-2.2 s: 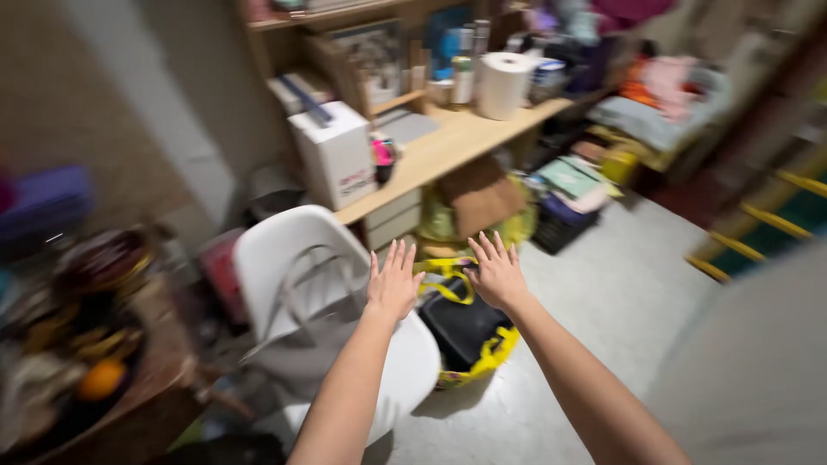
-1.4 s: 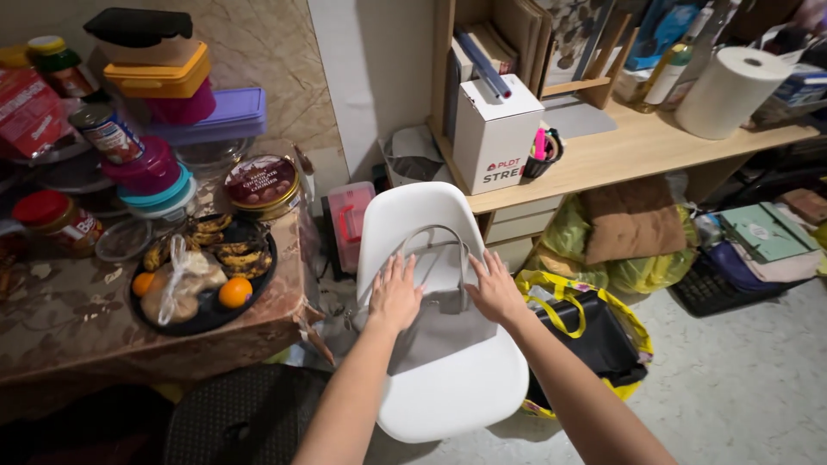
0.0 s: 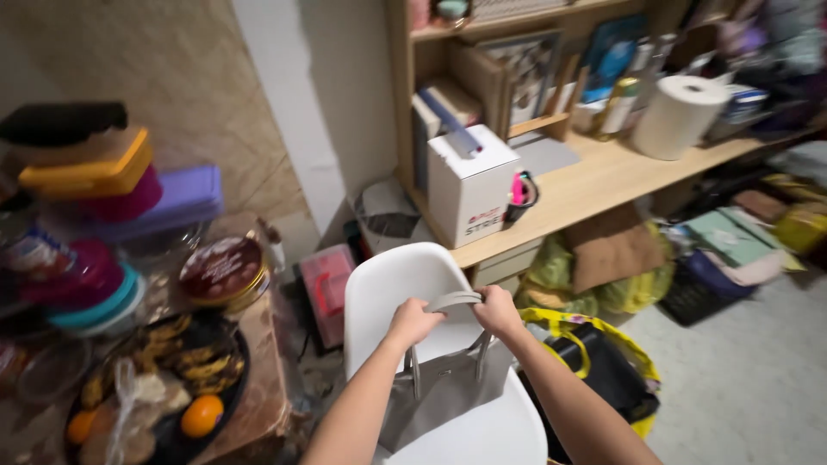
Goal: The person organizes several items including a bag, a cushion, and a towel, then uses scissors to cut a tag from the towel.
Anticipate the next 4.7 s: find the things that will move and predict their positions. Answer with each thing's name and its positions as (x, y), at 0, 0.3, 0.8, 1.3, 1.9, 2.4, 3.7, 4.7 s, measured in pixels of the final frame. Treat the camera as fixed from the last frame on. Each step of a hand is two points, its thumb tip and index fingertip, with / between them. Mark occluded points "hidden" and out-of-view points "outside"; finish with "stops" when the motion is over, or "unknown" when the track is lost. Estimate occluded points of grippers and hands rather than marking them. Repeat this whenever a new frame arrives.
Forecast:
gray tote bag: (446, 394) (493, 391) (668, 386) (765, 293) (738, 128) (708, 104) (595, 123) (566, 126)
left hand: (445, 315)/(437, 315) (509, 295)/(496, 293) (688, 246)/(661, 250) (790, 137)/(763, 146) outside outside (602, 75)/(605, 66) (618, 103)/(600, 72)
right hand: (471, 300)/(470, 294) (543, 287)/(538, 280) (729, 244)/(731, 244) outside outside (731, 4)/outside (638, 67)/(633, 65) (644, 83)/(639, 59)

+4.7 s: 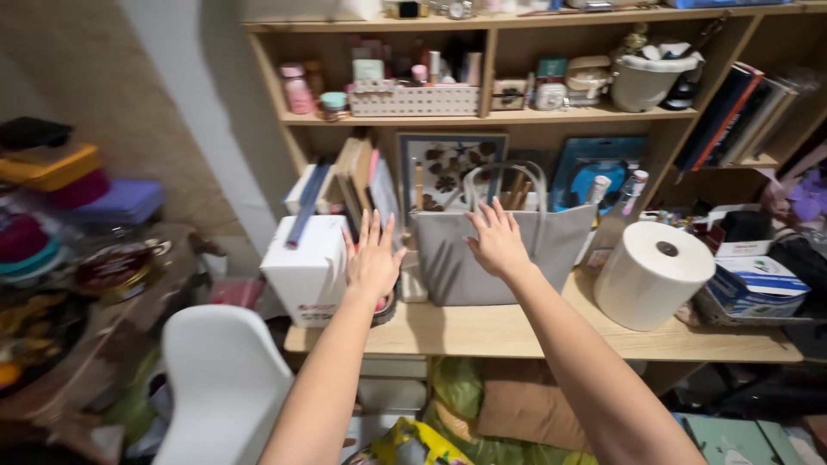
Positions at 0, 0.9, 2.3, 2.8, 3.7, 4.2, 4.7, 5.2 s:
left hand: (404, 253)/(390, 216) outside outside outside outside outside outside outside
right hand: (466, 240)/(469, 212) (12, 382)/(8, 340) outside (39, 451)/(92, 446) outside/(5, 454) outside outside outside

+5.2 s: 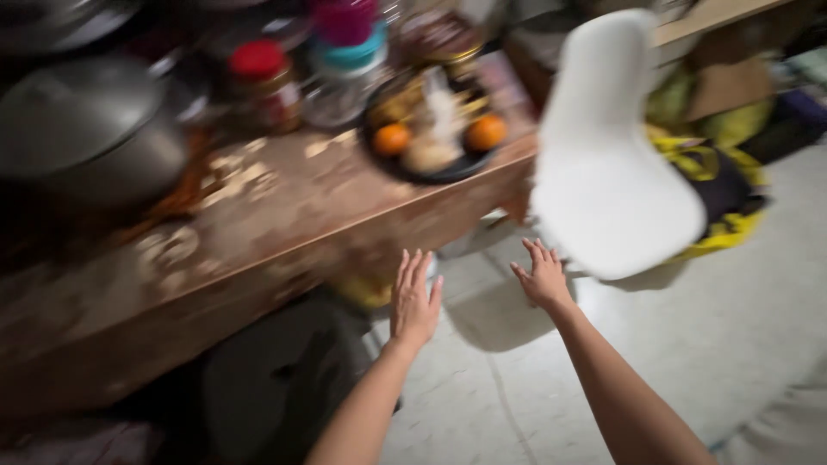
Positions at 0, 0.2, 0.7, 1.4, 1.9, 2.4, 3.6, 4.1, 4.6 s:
white plastic chair: (607, 168) (607, 168) (607, 168) (607, 168) (607, 168) (608, 151) (563, 208) (560, 217) (543, 236)
left hand: (440, 279)/(428, 253) (533, 223)/(520, 195) (639, 95)/(637, 68) (641, 50)/(630, 29) (580, 40)/(554, 30) (560, 62)/(555, 59) (525, 300)/(515, 321) (521, 326)/(511, 344) (474, 335)/(454, 348)
right hand: (512, 265)/(526, 240) (605, 231)/(622, 203) (707, 150)/(732, 119) (695, 46)/(702, 11) (621, 19)/outside (603, 30)/(614, 15) (605, 63)/(633, 52) (609, 81)/(639, 68) unknown

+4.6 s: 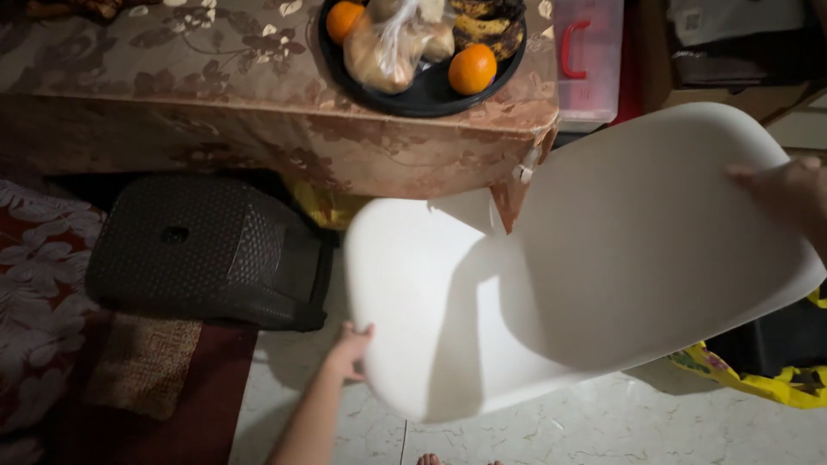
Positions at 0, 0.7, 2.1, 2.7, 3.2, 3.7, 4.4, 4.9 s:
white plastic chair: (543, 278) (486, 271) (449, 271) stops
yellow shopping bag with black contents: (762, 351) (762, 351) (762, 351) (762, 351) (762, 351) (762, 351) outside outside
left hand: (375, 327)/(355, 325) (298, 297)/(284, 298) (777, 208)/(756, 113) outside outside outside outside outside

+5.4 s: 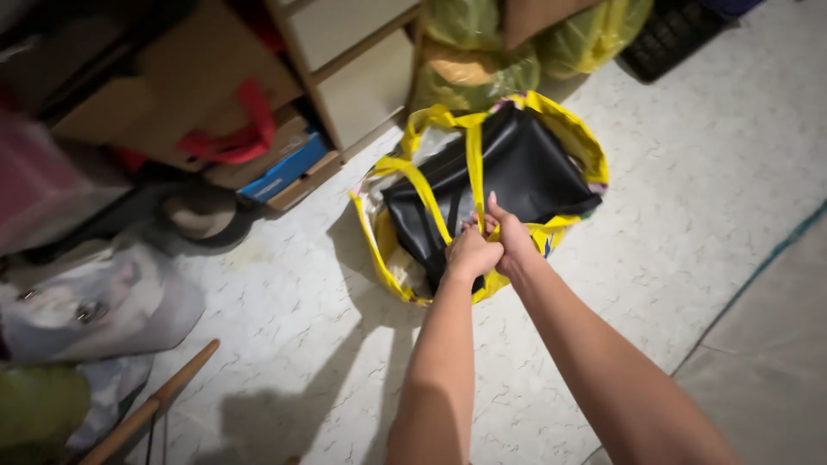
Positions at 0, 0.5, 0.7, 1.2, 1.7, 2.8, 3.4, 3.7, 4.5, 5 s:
yellow shopping bag with black contents: (481, 194) (422, 248) (404, 249) (356, 292) (284, 336) (269, 298) (230, 309) (216, 310) (217, 307) (313, 266)
left hand: (498, 242)/(491, 229) (410, 306)/(404, 277) (382, 336)/(382, 308) (354, 353)/(348, 347) (306, 381)/(305, 390) (211, 275)/(199, 274) (194, 255)/(188, 251) (96, 303)/(88, 298) (234, 324)/(237, 313) (219, 317)/(229, 288)
right hand: (485, 200)/(474, 213) (401, 248)/(397, 259) (400, 257)/(397, 264) (344, 301)/(348, 313) (288, 356)/(309, 351) (268, 356)/(271, 346) (212, 366)/(206, 334) (197, 341)/(191, 317) (230, 347)/(223, 335) (286, 275)/(271, 240)

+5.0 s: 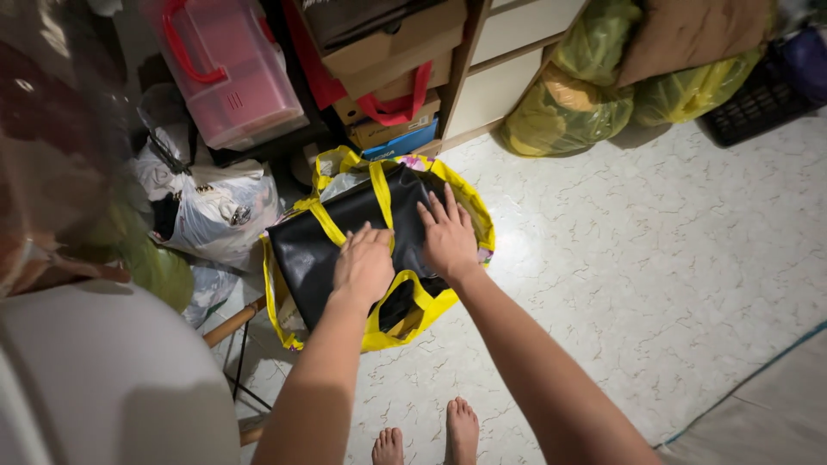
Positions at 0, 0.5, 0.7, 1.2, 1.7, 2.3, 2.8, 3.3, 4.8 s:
brown cushion: (691, 36) (691, 36) (691, 36) (691, 36) (691, 36) (691, 36) (691, 36) (661, 48) (671, 116)
left hand: (383, 255)/(389, 235) (470, 224)/(464, 169) (575, 208)/(576, 137) outside outside outside outside (723, 2)/outside (729, 71)/(686, 77)
right hand: (428, 236)/(421, 206) (556, 202)/(560, 138) (683, 203)/(724, 122) outside outside outside outside outside outside

